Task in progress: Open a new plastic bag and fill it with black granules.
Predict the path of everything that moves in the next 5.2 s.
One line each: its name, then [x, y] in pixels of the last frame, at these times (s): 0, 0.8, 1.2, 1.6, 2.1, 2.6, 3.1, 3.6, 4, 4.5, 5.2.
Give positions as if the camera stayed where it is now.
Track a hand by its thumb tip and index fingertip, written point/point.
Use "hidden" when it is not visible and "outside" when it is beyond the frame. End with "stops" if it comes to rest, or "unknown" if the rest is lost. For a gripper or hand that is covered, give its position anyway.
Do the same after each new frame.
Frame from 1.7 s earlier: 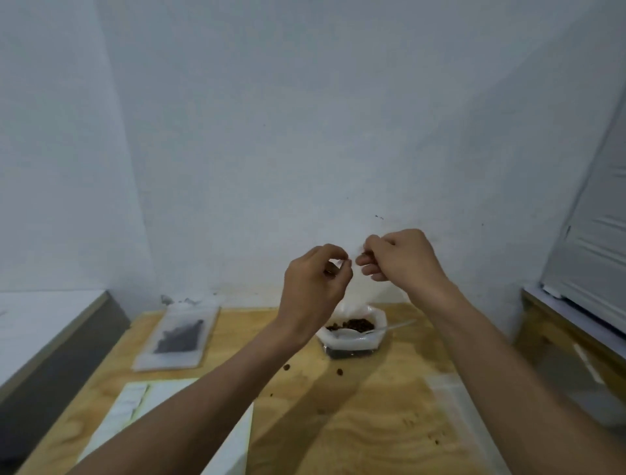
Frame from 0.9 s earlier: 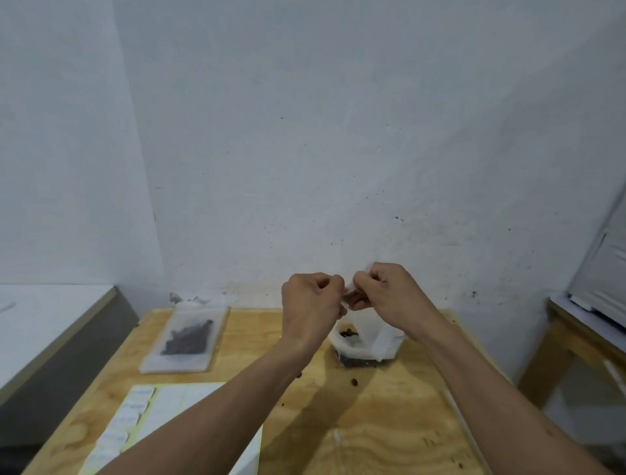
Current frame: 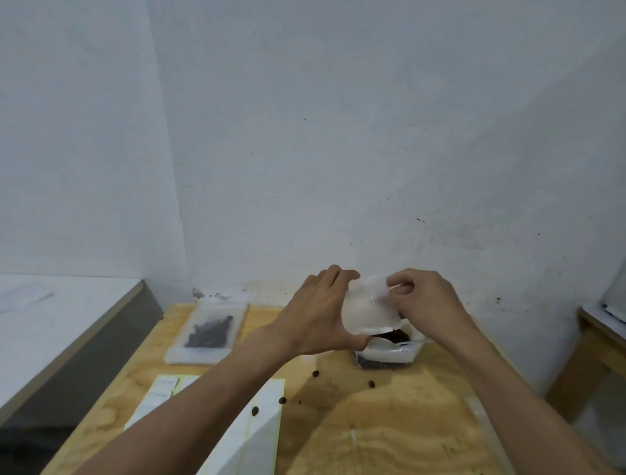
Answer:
translucent zip pouch: [368, 306] [333, 327] [344, 343] [359, 330] [320, 330] [315, 341] [359, 332] [323, 335] [318, 340] [331, 350] [318, 339]
metal spoon: [401, 344] [401, 344] [427, 319] [428, 336] [421, 310] [397, 280] [436, 332] [432, 312] [393, 287] [435, 324] [428, 313]
left hand: [373, 336]/[359, 271] [369, 297]/[348, 298] [389, 310]/[364, 312] [397, 305]/[376, 310] [358, 321]/[338, 277] [360, 330]/[339, 285] [398, 300]/[362, 289] [367, 323]/[342, 280] [360, 328]/[337, 284] [382, 330]/[355, 307] [360, 327]/[337, 289]
right hand: [389, 294]/[384, 291] [422, 321]/[451, 333] [439, 296]/[441, 314] [451, 326]/[449, 343] [448, 301]/[445, 313] [417, 260]/[418, 281] [455, 322]/[460, 344] [461, 307]/[454, 321] [416, 271]/[414, 290] [454, 303]/[454, 319] [457, 308]/[451, 321]

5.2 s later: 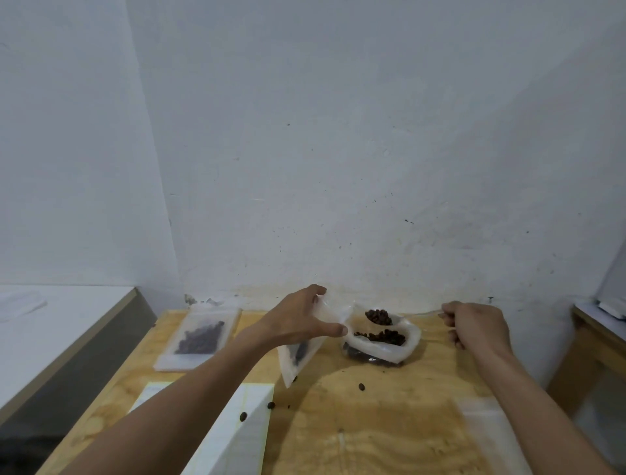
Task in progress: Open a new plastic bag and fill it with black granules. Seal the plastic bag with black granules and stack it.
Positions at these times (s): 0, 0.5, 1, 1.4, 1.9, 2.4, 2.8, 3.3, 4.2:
translucent zip pouch: [307, 343] [304, 346] [321, 327] [338, 318] [317, 339] [310, 353] [293, 334] [267, 326] [193, 334]
metal spoon: [413, 314] [379, 280] [409, 332] [426, 340] stops
left hand: [347, 329]/[326, 292] [346, 328]/[324, 289] [346, 284]/[317, 275] [347, 263]/[322, 270] [321, 281]/[321, 288] [315, 292]/[316, 298] [290, 280]/[288, 287] [253, 327]/[247, 318] [181, 324]/[174, 341]
right hand: [445, 308]/[439, 322] [399, 261]/[397, 281] [422, 325]/[438, 318] [340, 339]/[343, 322] [339, 291]/[344, 277] [324, 299]/[328, 310] [331, 287]/[333, 312] [279, 321]/[284, 332] [200, 328]/[220, 336]

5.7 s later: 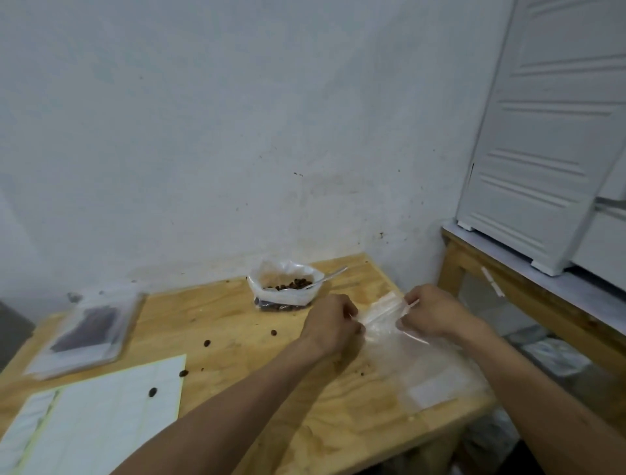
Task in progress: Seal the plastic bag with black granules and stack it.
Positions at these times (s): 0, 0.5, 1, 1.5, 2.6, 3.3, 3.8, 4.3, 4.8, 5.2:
translucent zip pouch: [411, 351] [309, 275] [250, 275] [263, 281] [223, 257] [224, 265] [238, 262] [233, 306] [246, 298] [261, 282]
metal spoon: [323, 279] [323, 279] [323, 279] [323, 279] [323, 279] [323, 279] [323, 279] [307, 276] [315, 258] [330, 276]
left hand: [361, 324]/[352, 314] [288, 248]/[289, 257] [250, 242]/[246, 245] [232, 245]/[241, 250] [254, 300]/[230, 212] [252, 296]/[235, 235] [263, 283]/[240, 241] [279, 265]/[268, 273] [280, 257]/[264, 266] [298, 250]/[285, 253]
right hand: [401, 325]/[407, 317] [323, 232]/[335, 234] [263, 230]/[257, 244] [254, 232]/[257, 253] [259, 256]/[244, 266] [238, 265]/[235, 268] [265, 248]/[258, 247] [319, 264]/[331, 275] [325, 242]/[332, 254] [349, 262]/[355, 275]

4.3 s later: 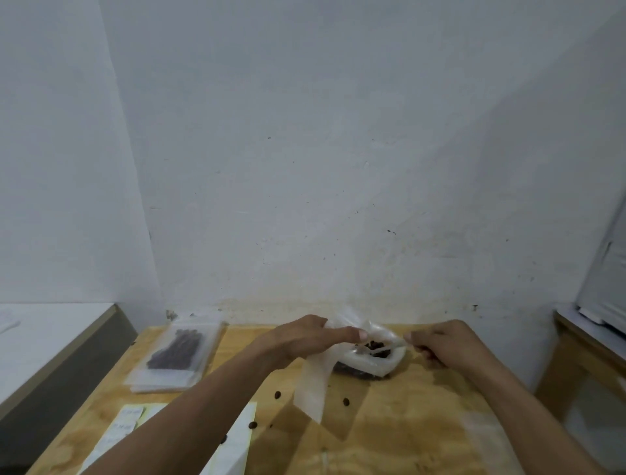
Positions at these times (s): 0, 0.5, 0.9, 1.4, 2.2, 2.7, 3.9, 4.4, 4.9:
translucent zip pouch: [319, 370] [327, 362] [345, 350] [316, 369] [309, 375] [314, 378] [298, 366] [298, 358] [325, 344]
metal spoon: [393, 347] [405, 329] [417, 349] [407, 345] [399, 346] [411, 342] [393, 305] [386, 310] [387, 344]
left hand: [370, 334]/[349, 332] [367, 320]/[345, 323] [389, 318]/[370, 315] [363, 338]/[339, 336] [357, 338]/[333, 345] [357, 337]/[327, 348] [349, 340]/[327, 326] [334, 322]/[326, 321] [357, 310]/[351, 323]
right hand: [407, 336]/[422, 353] [418, 312]/[427, 329] [440, 337]/[447, 356] [437, 336]/[431, 357] [426, 337]/[418, 352] [446, 334]/[444, 356] [433, 289]/[425, 309] [415, 286]/[418, 309] [415, 325]/[415, 347]

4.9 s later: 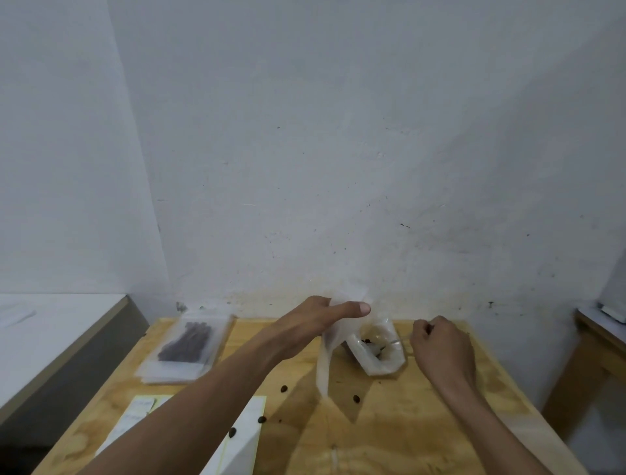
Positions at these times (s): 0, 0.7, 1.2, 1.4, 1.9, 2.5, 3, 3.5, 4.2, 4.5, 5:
translucent zip pouch: [335, 341] [302, 359] [298, 366] [304, 353] [324, 343] [295, 354] [272, 355] [270, 346] [316, 323] [306, 342] [315, 358]
metal spoon: [399, 341] [400, 317] [376, 291] [393, 300] [396, 343] [399, 300] [350, 289] [381, 309] [382, 352] stops
left hand: [368, 307]/[362, 319] [346, 330]/[328, 320] [347, 342]/[330, 321] [342, 320]/[336, 317] [359, 313]/[350, 322] [340, 328]/[325, 321] [313, 321]/[297, 309] [300, 308]/[284, 304] [322, 271]/[302, 279] [294, 286]/[294, 296] [305, 295]/[308, 303]
right hand: [428, 323]/[428, 345] [439, 308]/[435, 328] [405, 266]/[410, 292] [422, 277]/[424, 302] [426, 332]/[426, 356] [438, 293]/[436, 313] [379, 270]/[376, 289] [413, 291]/[411, 317] [319, 345]/[317, 338] [316, 337]/[326, 312] [317, 309]/[319, 314]

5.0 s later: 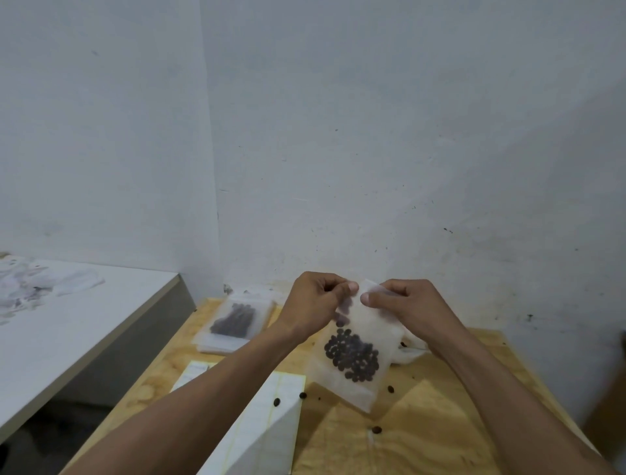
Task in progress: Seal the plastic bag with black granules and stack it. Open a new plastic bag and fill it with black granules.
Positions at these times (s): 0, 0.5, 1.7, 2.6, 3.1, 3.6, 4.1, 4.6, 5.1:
translucent zip pouch: [354, 346] [325, 339] [239, 318] [234, 320] stops
translucent zip pouch: [566, 458] [566, 458] [566, 458] [566, 458] [566, 458] outside [510, 368] [410, 310] [371, 313]
left hand: [352, 285]/[353, 293] [318, 279]/[316, 294] [219, 307]/[205, 320] [281, 283]/[278, 274] [478, 376]/[463, 353] [538, 467]/[524, 416] [468, 343]/[494, 311] [379, 301]/[409, 278] [372, 296]/[376, 320]
right hand: [364, 298]/[366, 303] [362, 300]/[366, 307] [234, 314]/[244, 323] [319, 291]/[333, 283] [540, 383]/[567, 386] outside/[595, 439] [552, 325]/[563, 343] [437, 287]/[429, 298] [376, 276]/[378, 304]

